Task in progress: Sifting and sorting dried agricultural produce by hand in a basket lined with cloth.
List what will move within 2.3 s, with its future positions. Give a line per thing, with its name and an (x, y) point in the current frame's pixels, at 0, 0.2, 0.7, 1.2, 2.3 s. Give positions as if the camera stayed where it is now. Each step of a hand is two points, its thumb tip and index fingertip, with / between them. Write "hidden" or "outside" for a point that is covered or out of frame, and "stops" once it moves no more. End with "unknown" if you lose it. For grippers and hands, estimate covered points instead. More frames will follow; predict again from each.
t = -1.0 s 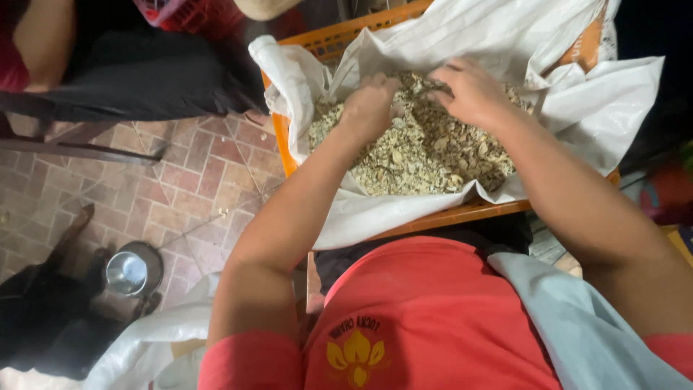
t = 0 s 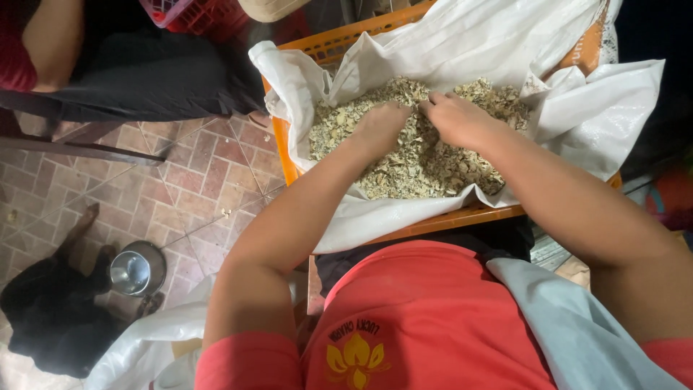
pile of dried produce pieces: (420, 144) (420, 143) (412, 138) (393, 141) (401, 136)
left hand: (400, 135)/(406, 117) (401, 127)/(403, 113) (393, 119)/(389, 111) (365, 121)/(355, 102) (342, 136)/(332, 111)
right hand: (445, 124)/(429, 109) (445, 121)/(436, 104) (429, 99)/(416, 87) (395, 110)/(394, 105) (444, 116)/(449, 95)

